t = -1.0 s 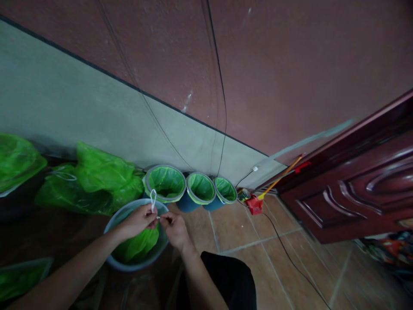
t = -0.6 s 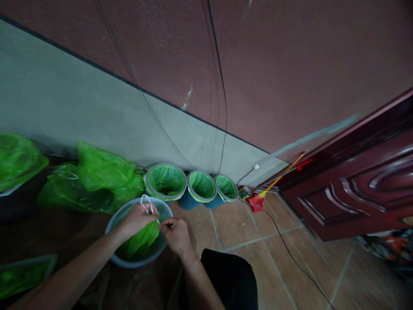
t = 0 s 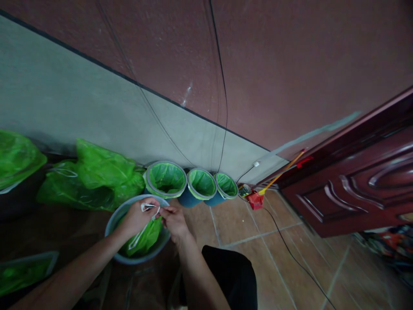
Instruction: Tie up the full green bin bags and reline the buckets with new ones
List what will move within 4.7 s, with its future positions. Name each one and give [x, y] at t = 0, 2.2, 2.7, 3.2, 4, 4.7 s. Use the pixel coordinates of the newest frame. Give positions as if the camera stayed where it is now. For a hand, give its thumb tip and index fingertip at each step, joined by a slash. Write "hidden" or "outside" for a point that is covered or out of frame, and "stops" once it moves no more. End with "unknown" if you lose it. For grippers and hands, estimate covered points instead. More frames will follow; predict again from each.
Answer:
full green bin bag with white drawstring: [143, 236] [137, 231] [122, 200] [101, 166] [105, 173] [96, 168]
left hand: [159, 208]/[159, 208] [150, 198]/[151, 201] [77, 181]/[103, 196] [84, 163]/[67, 158] [103, 177]/[94, 163] [94, 175]/[87, 164]

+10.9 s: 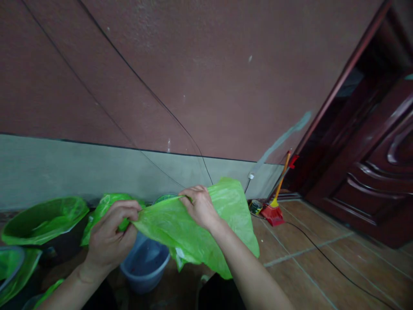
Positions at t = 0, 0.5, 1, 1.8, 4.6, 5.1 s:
empty green bin bag: [192, 229] [178, 199] [173, 186] [190, 200] [161, 247] [163, 254]
left hand: [134, 216]/[137, 222] [128, 219]/[136, 224] [114, 200]/[121, 204] [122, 197]/[119, 193] [135, 212]/[135, 206] [148, 221]/[150, 211]
right hand: [180, 198]/[176, 201] [204, 192]/[197, 191] [240, 199]/[232, 195] [227, 255]/[224, 256] [176, 260]/[170, 257] [151, 227]/[145, 198]

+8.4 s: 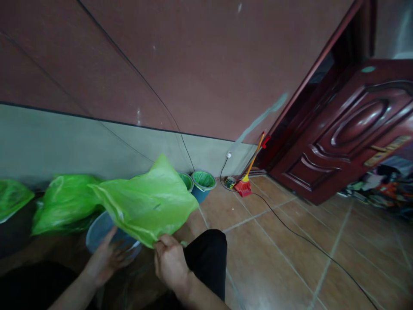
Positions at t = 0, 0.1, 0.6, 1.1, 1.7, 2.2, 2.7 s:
empty green bin bag: [150, 204] [149, 207] [143, 233] [137, 244] [138, 254] [147, 250] [146, 258]
left hand: [117, 222]/[124, 225] [134, 231]/[141, 236] [131, 247]/[128, 243] [108, 261]/[107, 269] [117, 296]/[113, 287] [138, 302]/[137, 280] [141, 238]/[147, 230]
right hand: [155, 253]/[152, 253] [144, 267]/[143, 266] [167, 245]/[154, 256] [163, 246]/[164, 247] unknown

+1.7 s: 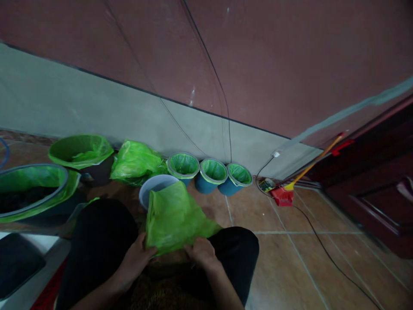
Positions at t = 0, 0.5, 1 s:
empty green bin bag: [176, 220] [182, 219] [185, 228]
left hand: [159, 246]/[156, 237] [172, 258]/[171, 240] [183, 210]/[188, 204]

